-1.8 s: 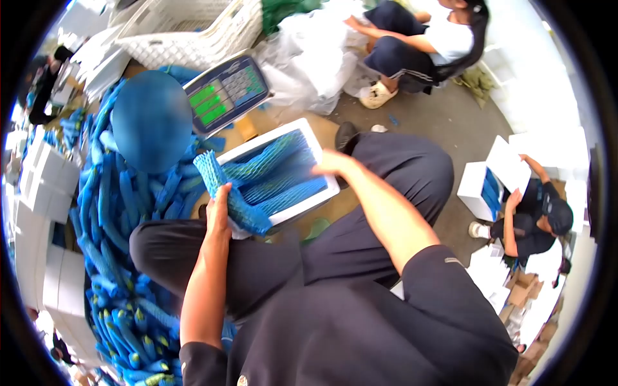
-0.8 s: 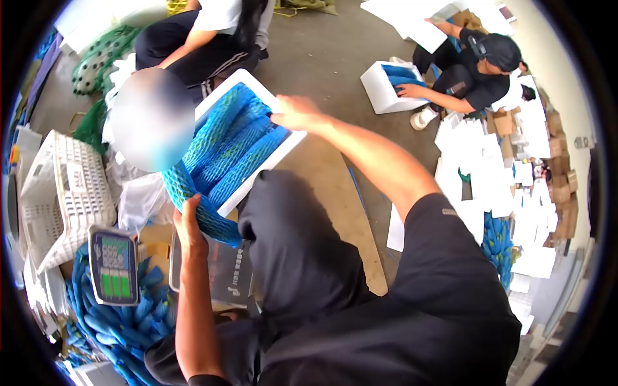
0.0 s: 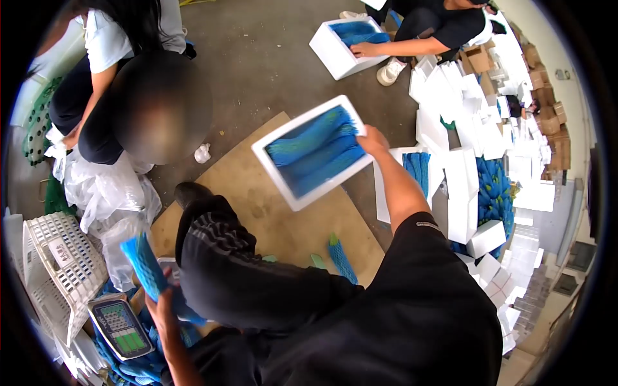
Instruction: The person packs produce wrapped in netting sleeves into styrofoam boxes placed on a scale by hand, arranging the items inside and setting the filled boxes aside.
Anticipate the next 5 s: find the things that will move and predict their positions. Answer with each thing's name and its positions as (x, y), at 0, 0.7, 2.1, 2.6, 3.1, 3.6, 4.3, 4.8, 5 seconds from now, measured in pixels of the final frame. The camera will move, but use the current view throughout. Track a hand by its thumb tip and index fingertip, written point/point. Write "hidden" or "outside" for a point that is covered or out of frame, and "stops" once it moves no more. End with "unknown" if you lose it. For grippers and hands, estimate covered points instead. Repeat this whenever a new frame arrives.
white styrofoam box: (314, 152) (346, 144) stops
gourd in blue netting sleeve: (153, 275) (178, 364) (133, 316) outside outside (251, 352) (285, 305) (69, 290) (86, 336)
left hand: (167, 289)/(161, 271) (196, 383)/(159, 350) (338, 367)/(338, 366) outside outside/(227, 365) (295, 371)/(271, 333) (300, 334)/(273, 292) (98, 317)/(105, 300) (126, 366)/(114, 325)
right hand: (358, 136)/(362, 132) (224, 374)/(179, 327) (133, 328)/(133, 312) outside outside (353, 255)/(355, 240) (438, 284)/(444, 284) (430, 280)/(434, 278) (438, 282)/(444, 281)

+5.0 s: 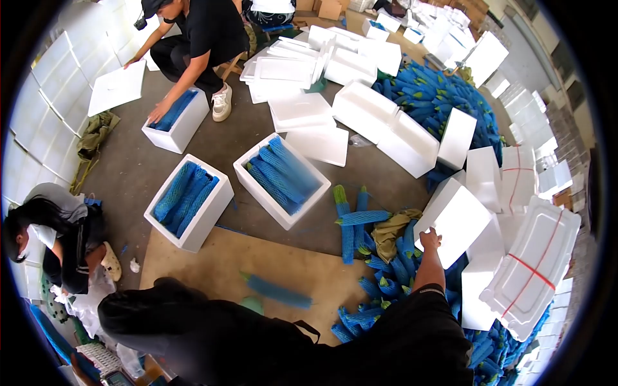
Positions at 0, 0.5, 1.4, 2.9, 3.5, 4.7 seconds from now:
white styrofoam box: (452, 221) (451, 220) (315, 77) (161, 379) (165, 376) (173, 366)
gourd in blue netting sleeve: (60, 343) (64, 357) outside outside (155, 383) (171, 366)
left hand: (74, 360)/(78, 350) (71, 362)/(76, 360) outside outside (193, 384)/(182, 381) (188, 382)/(184, 380)
right hand: (421, 235)/(431, 227) (412, 232)/(421, 222) (330, 119)/(355, 100) (175, 363)/(170, 365) (158, 378)/(151, 371) (168, 361)/(165, 361)

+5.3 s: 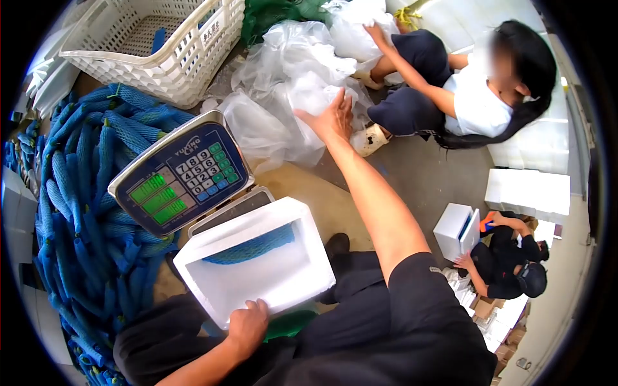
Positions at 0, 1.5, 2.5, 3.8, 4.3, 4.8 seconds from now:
white styrofoam box: (255, 261) (254, 275) (247, 251) (209, 304) stops
white plastic-wrapped pack: (314, 98) (275, 334) hidden hidden hidden (220, 319)
gourd in blue netting sleeve: hidden hidden hidden (84, 303) (149, 293) (237, 288)
left hand: (258, 316)/(255, 302) (270, 335)/(259, 310) outside (79, 322)/(74, 303) (73, 267)/(63, 268) (93, 290)/(80, 288)
right hand: (301, 114)/(345, 90) (291, 371)/(282, 377) (268, 280)/(260, 277) (110, 318)/(95, 294) (159, 318)/(157, 298) (239, 305)/(237, 280)

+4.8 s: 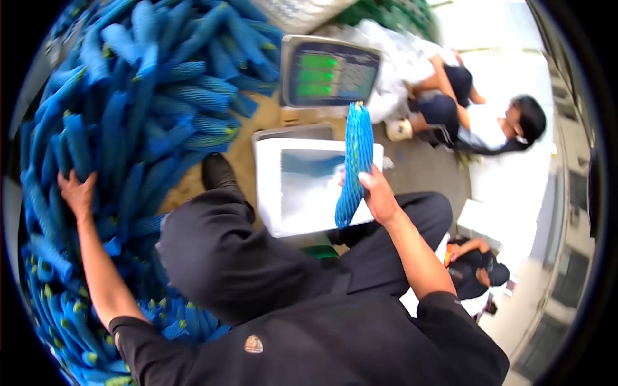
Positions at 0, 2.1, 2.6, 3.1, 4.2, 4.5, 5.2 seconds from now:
gourd in blue netting sleeve: (355, 164) hidden hidden (387, 178) (313, 205) stops
gourd in blue netting sleeve: hidden hidden hidden (385, 107) (340, 160) (372, 179) (314, 181)

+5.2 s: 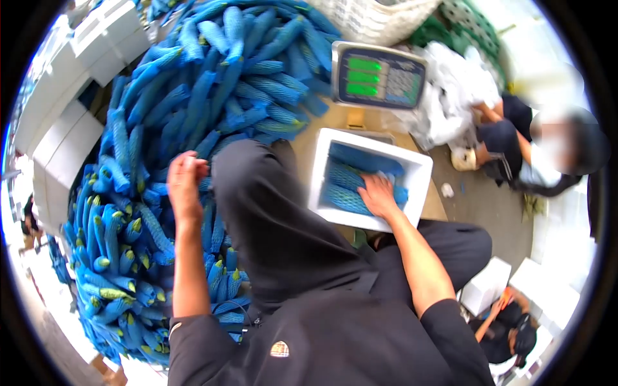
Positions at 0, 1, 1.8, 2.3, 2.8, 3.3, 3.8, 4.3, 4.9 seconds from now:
gourd in blue netting sleeve: (362, 181) (345, 175) hidden hidden hidden hidden hidden hidden hidden
gourd in blue netting sleeve: hidden (203, 103) (316, 131) (363, 160) (365, 171) (365, 169) (335, 150) hidden hidden
gourd in blue netting sleeve: hidden hidden hidden hidden hidden hidden (166, 85) (383, 84) (372, 165)
gourd in blue netting sleeve: hidden hidden hidden hidden hidden hidden (160, 111) (309, 86) (311, 76)
left hand: (191, 160)/(194, 153) (208, 111)/(198, 98) (183, 107)/(164, 90) (147, 105)/(145, 101) (187, 139)/(180, 128) (186, 143)/(186, 132) (139, 99)/(146, 84) (311, 14)/(337, 14) (329, 43)/(330, 35)
right hand: (360, 191)/(363, 176) (354, 186)/(353, 172) (310, 161)/(317, 140) (365, 188)/(374, 160) (370, 185)/(368, 164) (357, 175)/(361, 165) (326, 150)/(330, 131) (374, 138)/(401, 80) (366, 186)/(368, 166)

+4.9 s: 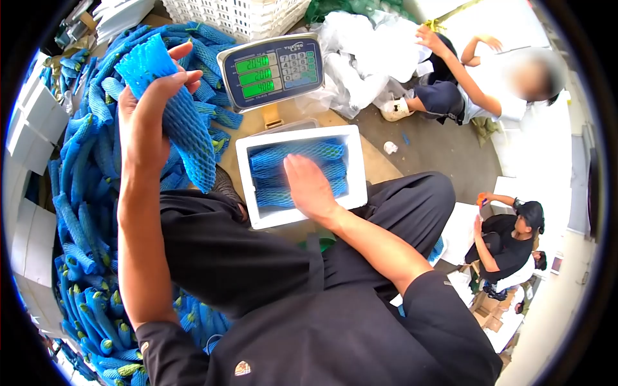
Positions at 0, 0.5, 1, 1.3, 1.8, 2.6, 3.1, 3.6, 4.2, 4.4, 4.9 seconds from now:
gourd in blue netting sleeve: (176, 111) (195, 104) (275, 128) (305, 169) (297, 181) stops
gourd in blue netting sleeve: hidden hidden hidden hidden hidden (140, 215) (149, 192) (234, 117) (292, 162) (293, 161) (299, 201)
gourd in blue netting sleeve: hidden hidden hidden hidden hidden hidden hidden hidden (157, 195) (105, 194) (260, 111)
left hand: (176, 73)/(182, 61) (207, 72)/(215, 55) (274, 97)/(293, 79) (142, 76)/(140, 49) (141, 240)/(138, 236) (153, 217)/(132, 205) (160, 195)/(147, 185) (166, 195)/(150, 185) (163, 205)/(152, 198) (114, 195)/(103, 187) (279, 112)/(271, 95)
right hand: (296, 180)/(290, 161) (295, 167)/(288, 152) (291, 151)/(272, 140) (302, 184)/(307, 161) (296, 190)/(294, 170) (309, 202)/(305, 180) (246, 177)/(241, 159) (233, 156)/(240, 129) (296, 172)/(292, 152) (296, 169)/(295, 145) (291, 179)/(301, 105)

